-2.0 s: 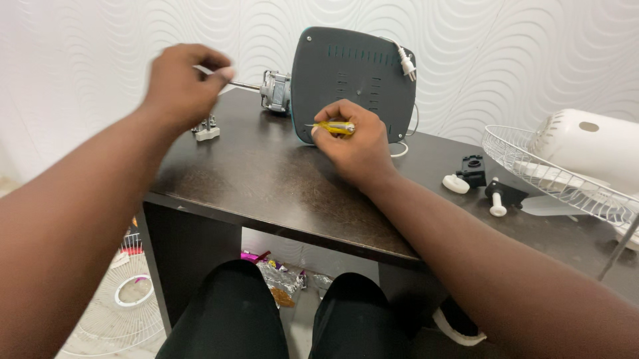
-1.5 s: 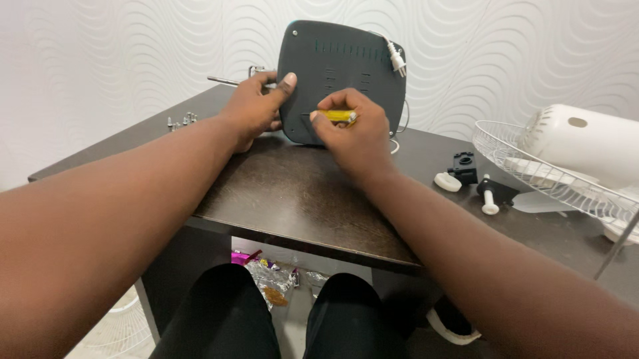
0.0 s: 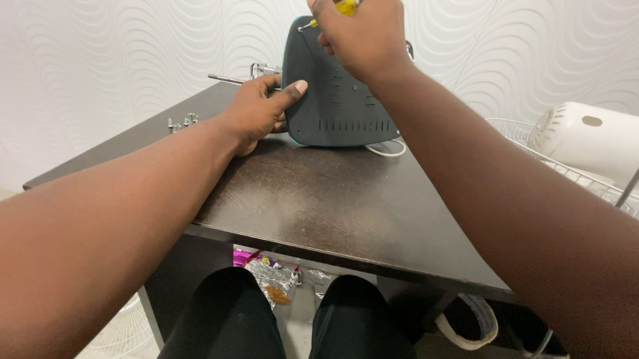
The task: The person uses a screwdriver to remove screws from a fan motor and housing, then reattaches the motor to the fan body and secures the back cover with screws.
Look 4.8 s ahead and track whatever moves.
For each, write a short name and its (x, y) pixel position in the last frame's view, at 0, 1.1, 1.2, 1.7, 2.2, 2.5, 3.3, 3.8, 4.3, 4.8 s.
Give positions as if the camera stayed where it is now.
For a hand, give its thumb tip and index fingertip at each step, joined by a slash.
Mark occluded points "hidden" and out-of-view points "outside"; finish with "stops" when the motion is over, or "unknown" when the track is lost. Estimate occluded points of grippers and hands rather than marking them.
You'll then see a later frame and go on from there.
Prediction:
yellow-handled screwdriver: (334, 11) (332, 7) (329, 7) (333, 10) (331, 12) (327, 17) (349, 33) (340, 119) stops
left hand: (303, 85)/(301, 90) (304, 85)/(307, 91) (304, 86)/(306, 91) (304, 86)/(306, 90) (304, 86)/(303, 91) (303, 85)/(304, 89) (300, 83)/(295, 87) (295, 42)/(292, 19) (310, 30)/(290, 28) (301, 31)/(301, 19)
right hand: (314, 2)/(323, 12) (307, 5)/(325, 3) (313, 20)/(338, 21) (308, 10)/(331, 13) (300, 13)/(316, 11) (309, 28)/(325, 16) (334, 25)/(340, 41) (326, 109)/(336, 129) stops

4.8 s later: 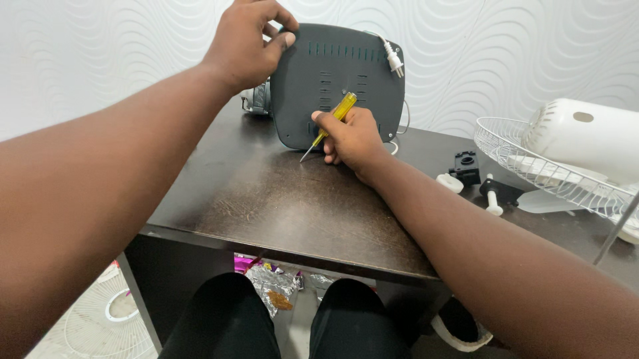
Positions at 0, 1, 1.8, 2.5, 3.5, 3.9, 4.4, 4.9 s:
small silver screw: hidden hidden hidden (247, 58) (157, 98) (165, 101) (160, 125) (162, 126)
left hand: (290, 37)/(289, 25) (295, 37)/(277, 32) (299, 34)/(274, 31) (245, 57)/(240, 53) (159, 105)/(158, 100) (167, 110)/(159, 103) (142, 119)/(167, 120) (154, 117)/(170, 109)

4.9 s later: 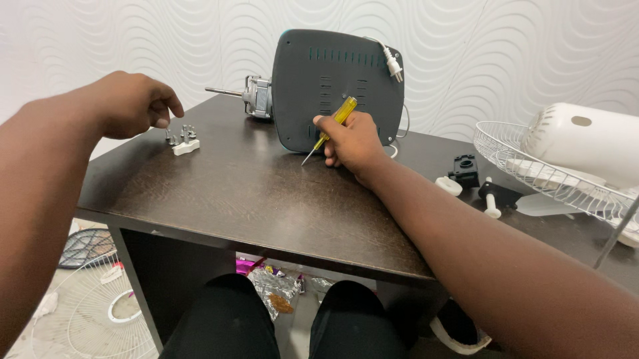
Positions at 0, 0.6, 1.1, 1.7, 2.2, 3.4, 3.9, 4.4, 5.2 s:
left hand: (160, 123)/(175, 115) (155, 121)/(176, 120) (159, 129)/(175, 135) (161, 135)/(168, 134) stops

